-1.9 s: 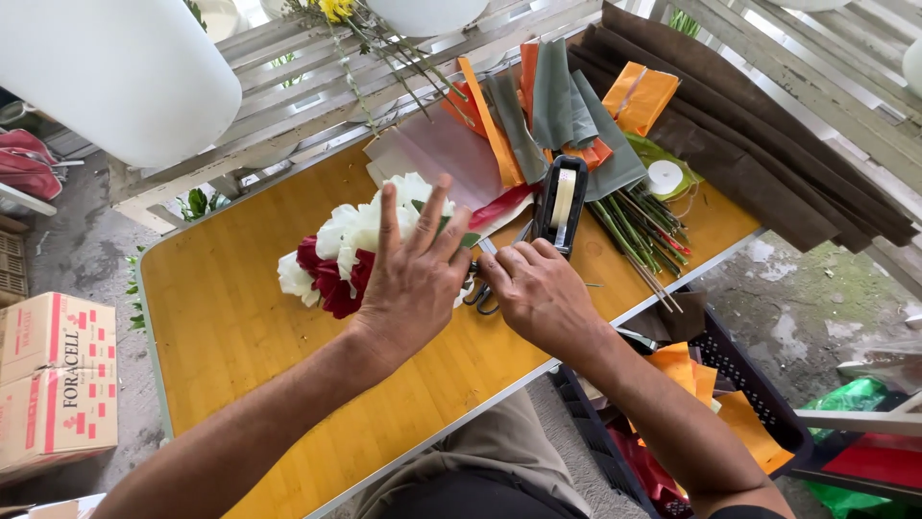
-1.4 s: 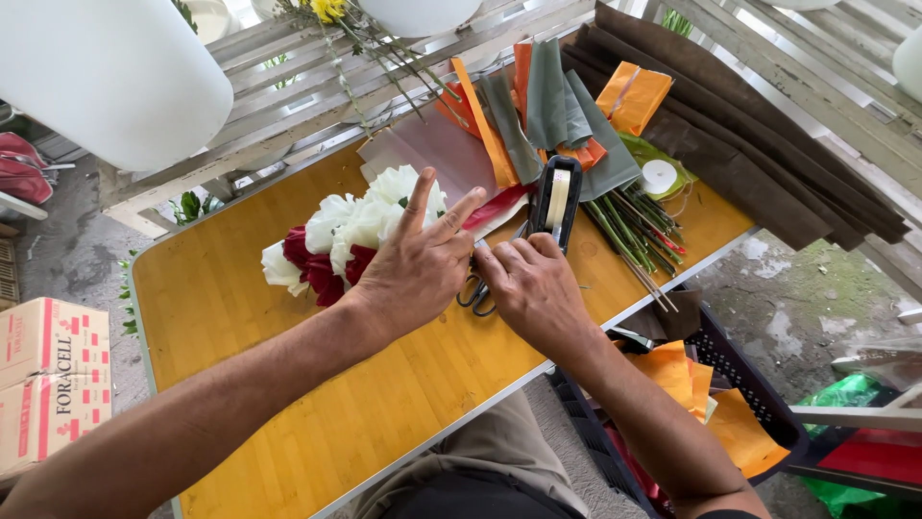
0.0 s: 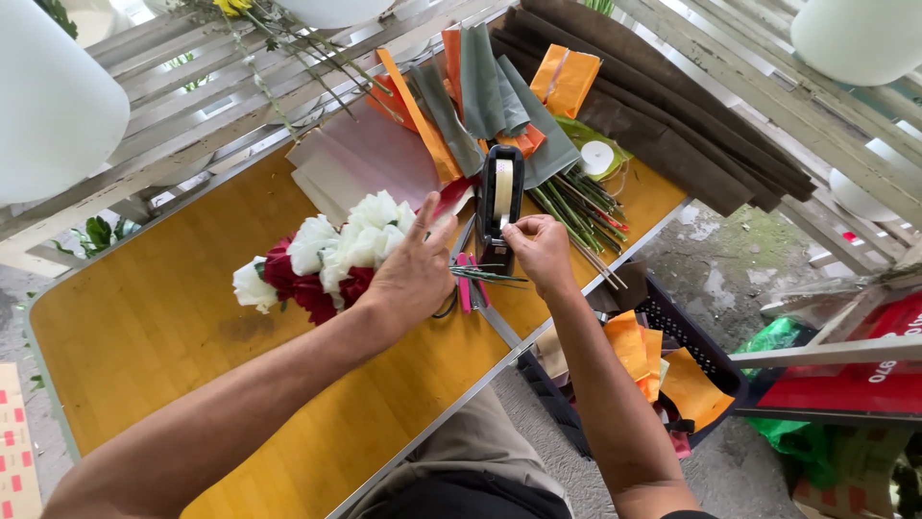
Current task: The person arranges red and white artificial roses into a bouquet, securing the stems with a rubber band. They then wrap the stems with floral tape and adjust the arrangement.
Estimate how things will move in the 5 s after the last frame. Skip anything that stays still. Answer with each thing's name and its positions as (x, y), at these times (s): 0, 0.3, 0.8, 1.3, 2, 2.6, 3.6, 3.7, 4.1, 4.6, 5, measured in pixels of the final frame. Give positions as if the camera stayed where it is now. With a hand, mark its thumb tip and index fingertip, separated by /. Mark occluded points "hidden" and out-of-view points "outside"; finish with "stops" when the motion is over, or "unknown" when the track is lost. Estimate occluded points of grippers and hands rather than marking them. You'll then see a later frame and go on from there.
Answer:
bouquet of red and white artificial roses: (346, 259) (373, 257) (354, 264) (388, 261) (409, 259) (413, 257) (379, 272) (382, 270) (386, 263) (397, 260) (403, 258)
left hand: (436, 273)/(428, 272) (453, 271)/(450, 271) (438, 283)/(432, 280) (471, 265)/(472, 265) (490, 270)/(489, 263) (501, 279)/(502, 277) (464, 285)/(461, 286) (467, 283)/(467, 282) (475, 277)/(474, 272) (486, 279)/(486, 269) (492, 278)/(491, 267)
right hand: (503, 227)/(504, 232) (505, 232)/(506, 238) (503, 243)/(497, 244) (521, 252)/(540, 239) (516, 274)/(526, 285) (543, 287)/(547, 290) (513, 231)/(512, 229) (514, 238)/(513, 234) (512, 259)/(513, 254) (511, 265)/(510, 260) (507, 270)/(505, 269)

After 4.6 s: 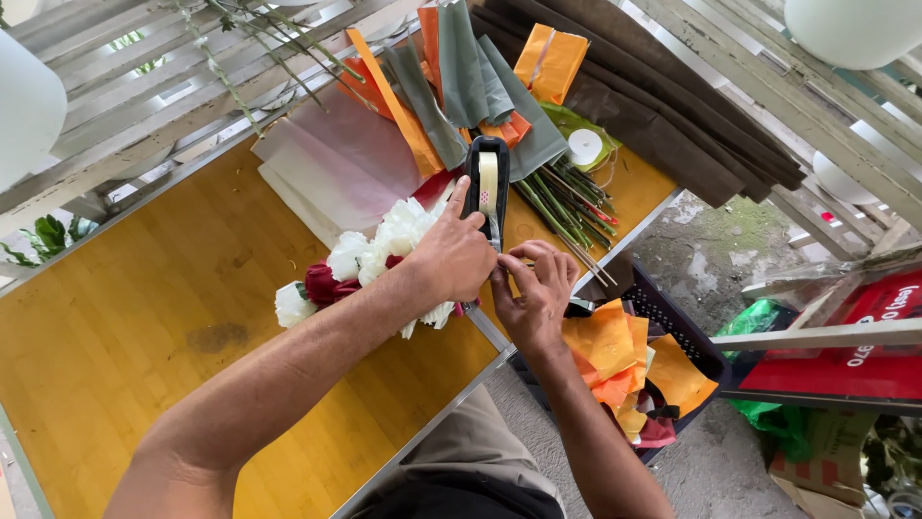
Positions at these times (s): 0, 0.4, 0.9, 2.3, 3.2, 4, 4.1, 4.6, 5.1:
bouquet of red and white artificial roses: (377, 259) (384, 258) (384, 259) (379, 273) (376, 278) (267, 311) (260, 315) (198, 336) (172, 366)
left hand: (473, 277)/(472, 266) (479, 277)/(478, 265) (478, 275)/(479, 265) (468, 287)/(467, 287) (463, 294)/(466, 288) (376, 315)/(378, 312) (373, 321)/(373, 317) (336, 335)/(325, 320) (316, 354)/(312, 340)
right hand: (498, 264)/(498, 260) (495, 270)/(493, 269) (494, 270)/(491, 265) (490, 252)/(492, 227) (499, 267)/(486, 259) (396, 329)/(390, 332) (392, 327)/(381, 331) (356, 344)/(348, 324) (319, 345)/(300, 332)

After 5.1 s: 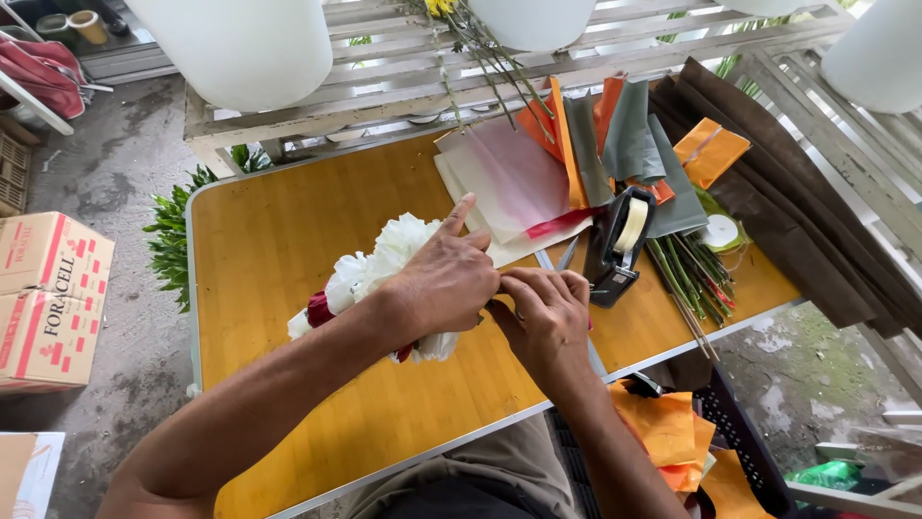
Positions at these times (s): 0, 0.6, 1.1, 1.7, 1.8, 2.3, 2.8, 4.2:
bouquet of red and white artificial roses: (382, 270) (393, 252) (427, 179) (402, 174) (399, 169) (371, 157) (353, 130) (383, 123)
left hand: (478, 306)/(477, 294) (468, 288)/(468, 289) (500, 326)/(545, 282) (429, 297)/(449, 279) (425, 300)/(445, 282) (394, 300)/(409, 281) (385, 285)/(394, 264) (383, 271)/(394, 277)
right hand: (494, 295)/(493, 277) (495, 302)/(493, 298) (508, 280)/(512, 303) (446, 294)/(458, 274) (438, 293)/(449, 274) (393, 283)/(400, 276) (389, 257)/(391, 254) (393, 259)/(410, 236)

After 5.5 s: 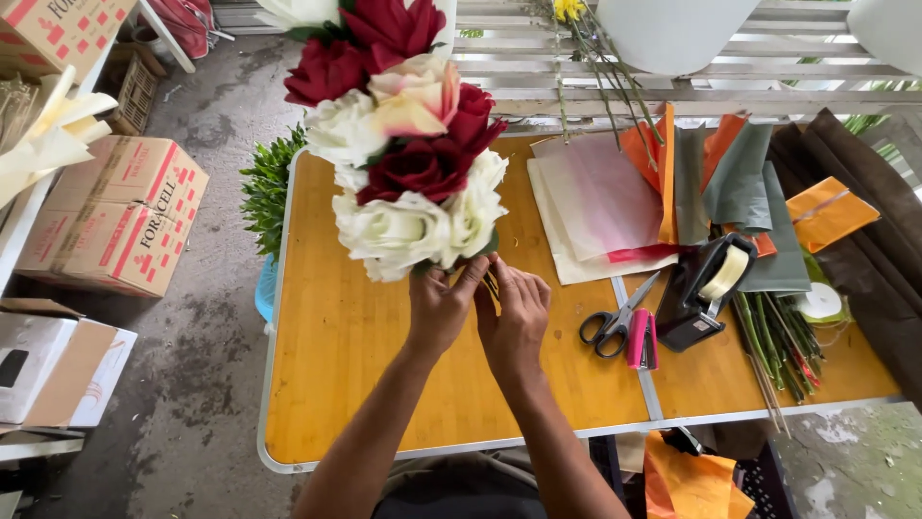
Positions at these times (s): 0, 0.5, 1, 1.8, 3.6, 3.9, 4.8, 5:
bouquet of red and white artificial roses: (411, 151) (431, 153) (431, 162) (482, 187) (464, 201) (472, 195) (489, 221) (499, 218)
left hand: (489, 259)/(475, 238) (489, 266)/(497, 255) (475, 269)/(465, 260) (480, 288)/(484, 275) (476, 298)/(476, 286) (496, 289)/(495, 274) (525, 310)/(530, 298) (533, 310)/(539, 301)
right hand: (479, 279)/(493, 255) (488, 284)/(481, 273) (482, 293)/(470, 283) (487, 312)/(479, 314) (909, 264)/(863, 267) (771, 366)/(733, 360) (525, 331)/(532, 325) (568, 335)/(579, 325)

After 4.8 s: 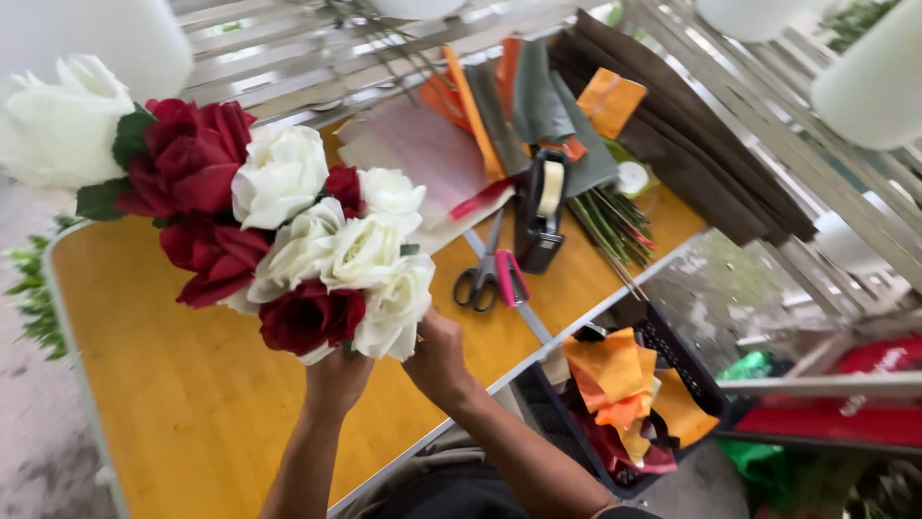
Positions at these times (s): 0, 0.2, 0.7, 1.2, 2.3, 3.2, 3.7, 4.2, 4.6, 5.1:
bouquet of red and white artificial roses: (288, 238) (294, 231) (144, 186) (48, 175) (156, 184) (248, 169) (232, 177) (252, 178) (241, 191) (171, 196)
white spool of floral tape: (631, 177) (631, 177) (630, 170) (631, 184) (325, 303) stops
left hand: (367, 311)/(368, 296) (377, 306)/(380, 294) (287, 252)/(284, 243) (199, 224)/(204, 213) (244, 249)/(213, 221) (277, 274)/(290, 285) (281, 278)/(276, 249) (290, 275)/(278, 235) (294, 288)/(283, 250) (278, 271)/(285, 267)
right hand: (386, 326)/(390, 317) (428, 310)/(433, 295) (618, 176)/(634, 154) (600, 204)/(633, 187) (298, 281)/(288, 259) (307, 278)/(302, 291) (304, 279)/(300, 290) (286, 284)/(277, 287) (298, 284)/(299, 296) (281, 284)/(286, 302)

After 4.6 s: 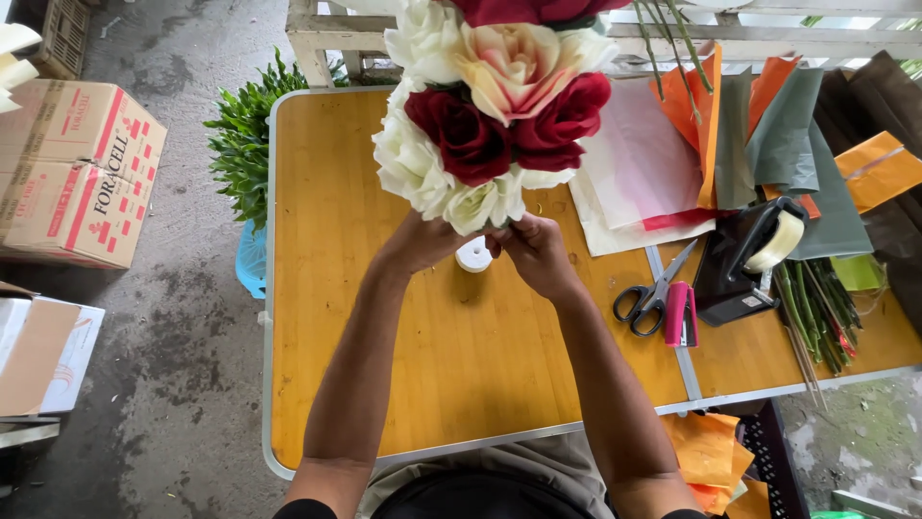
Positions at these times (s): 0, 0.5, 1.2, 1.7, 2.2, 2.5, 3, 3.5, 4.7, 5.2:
bouquet of red and white artificial roses: (493, 115) (442, 95) (399, 85) (388, 130) (448, 137) (460, 203) (577, 255) (569, 238) (543, 228) (537, 226)
left hand: (495, 231)/(505, 189) (500, 208)/(505, 207) (510, 185)/(510, 168) (541, 208)/(521, 181) (613, 256)/(643, 235) (567, 249)/(559, 261) (688, 326)/(666, 313) (676, 288)/(653, 294) (645, 292)/(635, 300) (639, 290)/(631, 295)
right hand: (492, 227)/(487, 238) (489, 221)/(483, 240) (503, 211)/(515, 197) (526, 224)/(531, 205) (587, 229)/(587, 223) (610, 265)/(612, 262) (697, 319)/(703, 316) (762, 323)/(796, 312) (778, 300)/(759, 306) (762, 328)/(744, 332)

